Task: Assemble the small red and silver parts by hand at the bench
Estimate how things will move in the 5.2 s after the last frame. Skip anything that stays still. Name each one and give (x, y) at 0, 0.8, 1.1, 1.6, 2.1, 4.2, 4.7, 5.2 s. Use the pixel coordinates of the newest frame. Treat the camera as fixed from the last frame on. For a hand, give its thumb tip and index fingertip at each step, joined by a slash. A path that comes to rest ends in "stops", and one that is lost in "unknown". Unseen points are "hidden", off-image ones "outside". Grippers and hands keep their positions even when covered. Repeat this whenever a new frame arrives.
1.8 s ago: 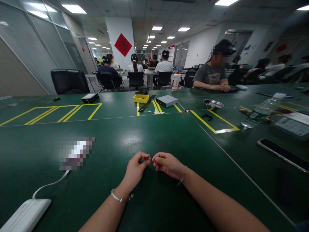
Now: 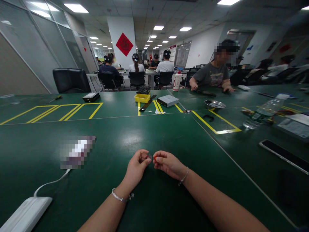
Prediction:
small orange-red plastic cap: (154, 159) (155, 157) (153, 157) (150, 154) (149, 153) hidden (211, 142) (211, 142)
small silver and red switch part: (149, 157) (150, 157) (150, 158) (148, 156) (147, 154) hidden (214, 143) hidden
right hand: (157, 159)/(155, 157) (156, 159)/(155, 156) (154, 160)/(153, 157) (154, 158)/(149, 154) (152, 162)/(148, 153) (212, 140)/(211, 140) (160, 161)/(156, 149) (198, 139)/(202, 136)

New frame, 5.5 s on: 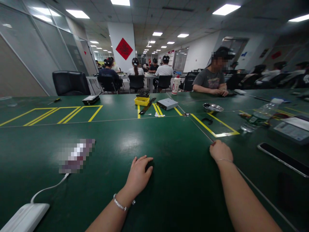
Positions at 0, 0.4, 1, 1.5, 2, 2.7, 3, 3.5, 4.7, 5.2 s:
small orange-red plastic cap: (212, 145) (212, 145) (212, 145) hidden hidden hidden (156, 159) stops
small silver and red switch part: hidden hidden hidden (150, 162) (145, 156) (149, 158) stops
left hand: (151, 167)/(154, 159) (151, 168)/(155, 162) (158, 174)/(156, 161) (150, 164)/(151, 159) (146, 159)/(147, 151) (148, 157)/(152, 158) (152, 163)/(152, 158) (151, 161)/(151, 158) (151, 162)/(149, 158) (150, 160)/(151, 158)
right hand: (211, 145)/(214, 144) (212, 145)/(212, 142) (162, 161)/(161, 158) (198, 142)/(199, 137) (204, 145)/(202, 144) (159, 159)/(158, 157) (159, 158)/(157, 158) (158, 158)/(156, 157) (161, 156)/(158, 157) (159, 162)/(157, 158)

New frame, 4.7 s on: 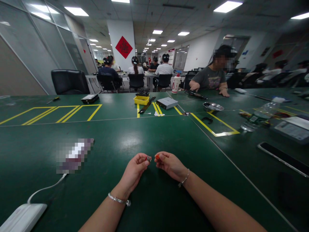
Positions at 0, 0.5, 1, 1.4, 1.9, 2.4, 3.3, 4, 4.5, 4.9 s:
small orange-red plastic cap: (157, 157) (156, 159) (156, 158) (157, 157) (159, 155) (155, 156) (153, 156) (152, 156) (197, 140) (207, 143)
small silver and red switch part: (149, 159) (150, 159) (150, 158) (149, 156) (151, 157) (152, 159) (150, 160) (150, 159) (173, 153) (190, 149)
left hand: (149, 162)/(148, 158) (149, 159)/(150, 158) (148, 159)/(149, 157) (146, 157)/(148, 159) (152, 161)/(150, 157) (153, 164)/(153, 160) (151, 164)/(152, 162) (150, 162)/(150, 163) (147, 163)/(145, 153) (146, 162)/(144, 152)
right hand: (160, 156)/(157, 157) (158, 161)/(156, 157) (158, 161)/(157, 157) (159, 158)/(157, 156) (160, 155)/(157, 157) (156, 160)/(156, 156) (156, 158)/(152, 156) (153, 161)/(150, 157) (197, 139)/(194, 138) (209, 142)/(206, 141)

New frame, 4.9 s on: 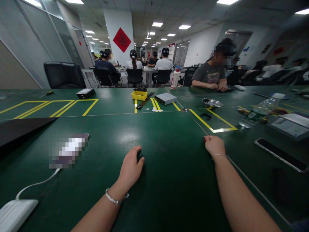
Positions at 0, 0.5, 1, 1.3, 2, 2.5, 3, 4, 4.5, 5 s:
small orange-red plastic cap: (205, 139) (205, 141) (205, 141) (205, 141) (205, 141) (205, 141) (191, 145) (150, 157) (149, 157) (146, 157)
small silver and red switch part: (187, 144) (206, 140) hidden hidden hidden (149, 160) (144, 153) (147, 156) (144, 155) (144, 156)
left hand: (142, 158)/(141, 147) (144, 159)/(146, 148) (144, 159)/(146, 150) (144, 159)/(146, 151) (145, 160)/(148, 154) (148, 162)/(148, 160) (144, 155)/(146, 150) (146, 155)/(149, 159) (147, 157)/(148, 154) (146, 155)/(148, 161)
right hand: (207, 137)/(204, 137) (150, 166)/(145, 155) (201, 140)/(206, 137) (205, 140)/(206, 140) (194, 138)/(191, 137) (150, 160)/(149, 155) (203, 141)/(202, 139) (154, 159)/(153, 155) stops

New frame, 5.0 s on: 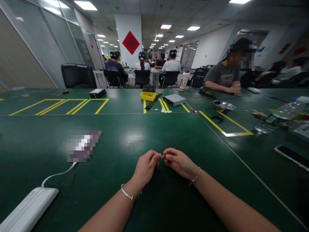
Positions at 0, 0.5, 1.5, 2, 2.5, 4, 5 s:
small orange-red plastic cap: (164, 156) (164, 157) (165, 156) (165, 156) (165, 156) (162, 156) (213, 148)
small silver and red switch part: (160, 155) (159, 156) (157, 152) (159, 154) (160, 156) (160, 157) (215, 147)
left hand: (159, 155)/(160, 161) (159, 159)/(161, 155) (157, 153)/(156, 152) (159, 156)/(158, 153) (159, 160)/(158, 156) (157, 160)/(159, 160) (155, 160)/(156, 151)
right hand: (167, 157)/(166, 154) (166, 158)/(165, 155) (166, 157)/(164, 154) (166, 158)/(164, 155) (166, 157)/(166, 154) (162, 157)/(160, 157) (224, 142)/(222, 141)

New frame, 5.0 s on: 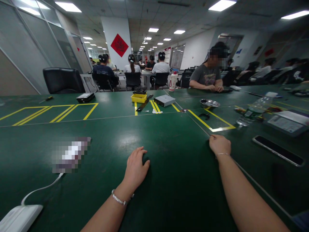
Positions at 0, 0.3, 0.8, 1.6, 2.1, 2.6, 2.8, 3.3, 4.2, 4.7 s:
small orange-red plastic cap: (198, 144) (210, 140) (210, 140) (210, 140) (210, 140) hidden hidden hidden (157, 153) (157, 154)
small silver and red switch part: (200, 142) (212, 139) hidden hidden (155, 158) (149, 156) stops
left hand: (147, 162)/(147, 153) (148, 161)/(148, 150) (149, 163)/(150, 153) (150, 161)/(151, 157) (153, 160)/(154, 158) (149, 156)/(151, 158) (146, 154)/(150, 162) (149, 155)/(150, 157) stops
right hand: (210, 137)/(209, 136) (168, 149)/(164, 141) (197, 140)/(191, 132) (207, 138)/(206, 137) (157, 159)/(155, 158) (197, 138)/(198, 133) (205, 142)/(203, 141) (185, 144)/(183, 143) (159, 151)/(157, 153) (158, 152)/(157, 155)

